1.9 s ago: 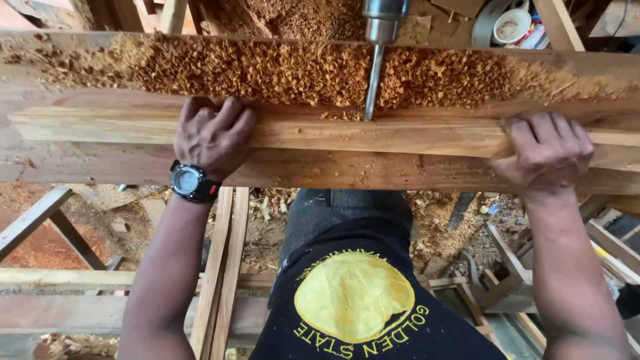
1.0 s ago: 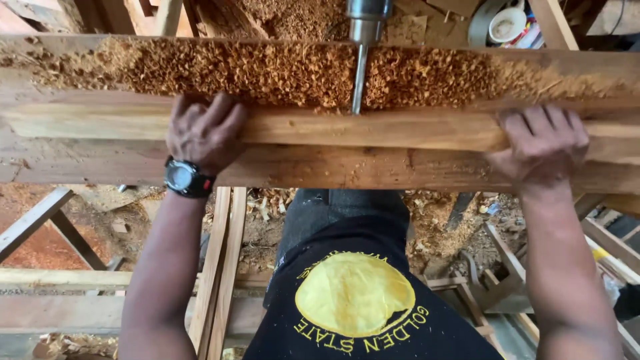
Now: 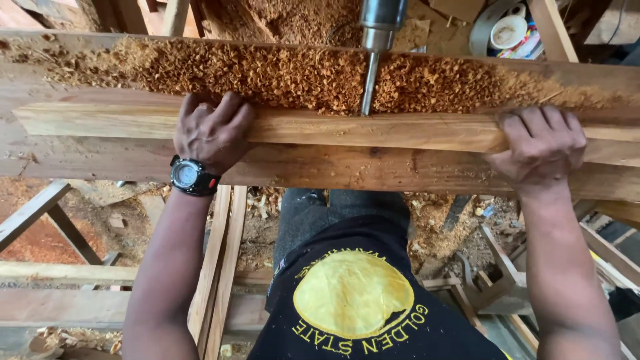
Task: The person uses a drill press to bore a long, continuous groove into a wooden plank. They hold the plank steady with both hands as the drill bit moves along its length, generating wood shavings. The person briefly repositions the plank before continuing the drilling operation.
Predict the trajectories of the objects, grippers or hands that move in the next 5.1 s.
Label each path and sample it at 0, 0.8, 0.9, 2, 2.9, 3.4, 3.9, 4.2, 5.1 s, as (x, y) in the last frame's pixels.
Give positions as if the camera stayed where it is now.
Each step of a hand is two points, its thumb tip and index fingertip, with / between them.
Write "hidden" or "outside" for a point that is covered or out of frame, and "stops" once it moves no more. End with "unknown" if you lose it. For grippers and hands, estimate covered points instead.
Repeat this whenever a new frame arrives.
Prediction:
long light wooden plank: (343, 130) (349, 136) (350, 132) (347, 127) (358, 136) (357, 141) (359, 129) (359, 135) (365, 129)
left hand: (251, 116)/(247, 111) (251, 119)/(257, 113) (248, 114)/(258, 110) (245, 109)/(255, 103) (254, 110)/(261, 107) (259, 124)/(264, 119) (254, 112)/(263, 107) (256, 114)/(262, 111) (260, 105)/(266, 105)
right hand: (466, 147)/(506, 117) (471, 147)/(504, 127) (475, 148)/(507, 126) (480, 142)/(509, 127) (487, 134)/(515, 121) (508, 130)/(506, 133) (508, 120)/(517, 123) (519, 119)/(512, 123) (523, 119)/(523, 121)

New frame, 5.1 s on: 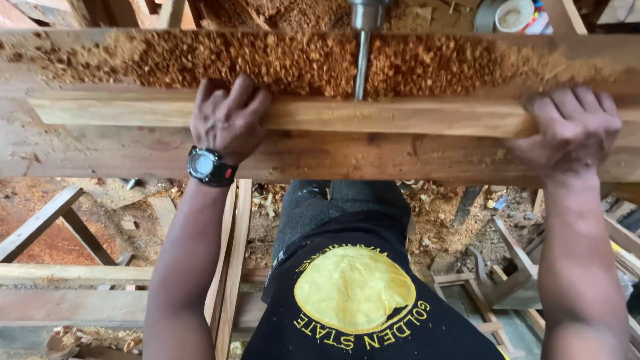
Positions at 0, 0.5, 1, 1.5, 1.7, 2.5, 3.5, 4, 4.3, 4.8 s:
long light wooden plank: (365, 116) (364, 116) (369, 135) (369, 118) (367, 118) (373, 118) (371, 119) (361, 115) (366, 120) (373, 135)
left hand: (258, 96)/(263, 95) (255, 102)/(261, 93) (260, 116)/(268, 111) (253, 105)/(265, 99) (254, 105)/(264, 101) (266, 108)/(274, 97) (264, 106)/(276, 95) (258, 104)/(267, 98) (261, 112)/(271, 104) (275, 122)/(283, 117)
right hand: (531, 97)/(531, 100) (527, 109)/(525, 100) (530, 121)/(527, 122) (523, 100)/(533, 98) (535, 92)/(532, 95) (506, 102)/(537, 99) (537, 98)/(529, 104) (539, 107)/(529, 103) (522, 119)/(536, 114) (548, 120)/(536, 116)

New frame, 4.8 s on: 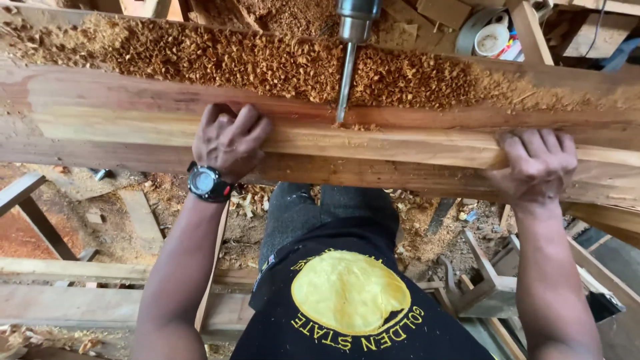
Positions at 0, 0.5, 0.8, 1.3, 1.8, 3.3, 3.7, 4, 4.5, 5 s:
long light wooden plank: (354, 143) (356, 127) (354, 131) (353, 126) (351, 146) (338, 126) (339, 132) (336, 122) (334, 140) (333, 121)
left hand: (258, 123)/(265, 119) (256, 102)/(264, 96) (258, 112)/(264, 103) (256, 103)/(266, 95) (259, 122)/(263, 114) (231, 114)/(242, 98) (232, 117)/(244, 104) (236, 106)/(241, 96) (231, 106)/(238, 102) (232, 97)/(237, 89)
right hand: (514, 141)/(504, 137) (516, 123)/(510, 121) (497, 140)/(507, 135) (506, 122)/(504, 125) (505, 145)/(496, 139) (455, 151)/(490, 121) (454, 153)/(485, 124) (495, 130)/(489, 130) (488, 134)/(481, 137) (485, 127)/(485, 123)

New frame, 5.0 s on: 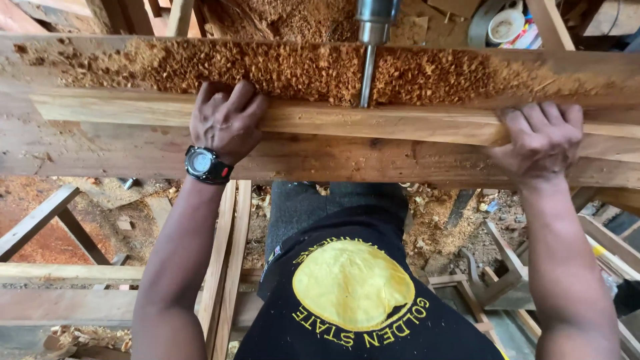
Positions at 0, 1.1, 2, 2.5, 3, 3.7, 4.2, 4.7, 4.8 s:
long light wooden plank: (354, 122) (365, 125) (342, 122) (374, 122) (364, 124) (390, 122) (359, 121) (392, 117) (396, 121)
left hand: (258, 105)/(263, 97) (269, 110)/(275, 103) (246, 114)/(249, 106) (268, 110)/(277, 107) (260, 114)/(270, 104) (284, 107)/(292, 102) (253, 115)/(255, 104) (284, 109)/(291, 105) (283, 110)/(292, 103)
right hand: (505, 118)/(505, 113) (522, 112)/(527, 122) (476, 136)/(499, 120) (502, 126)/(532, 110) (484, 122)/(516, 115) (541, 109)/(542, 117) (493, 107)/(500, 110) (551, 111)/(544, 115) (513, 125)/(542, 112)

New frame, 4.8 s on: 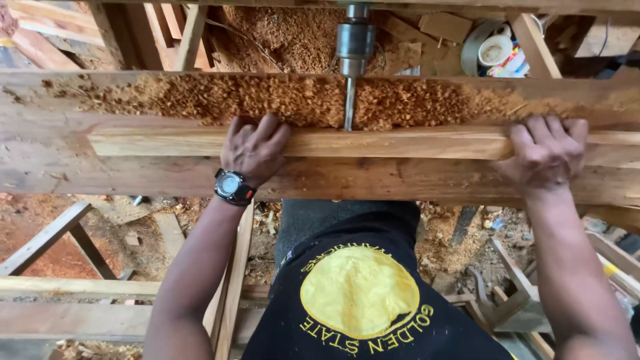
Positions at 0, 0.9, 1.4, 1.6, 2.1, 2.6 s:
long light wooden plank: (378, 144) (374, 142) (343, 139) (371, 141) (336, 141) (357, 142)
left hand: (275, 135)/(282, 128) (275, 138)/(284, 128) (256, 132)/(260, 123) (277, 129)/(285, 123) (249, 132)/(245, 131) (268, 137)/(270, 124)
right hand: (487, 146)/(514, 134) (464, 160)/(512, 131) (494, 128)/(494, 135) (517, 128)/(514, 134) (460, 131)/(477, 139) (469, 153)/(497, 138)

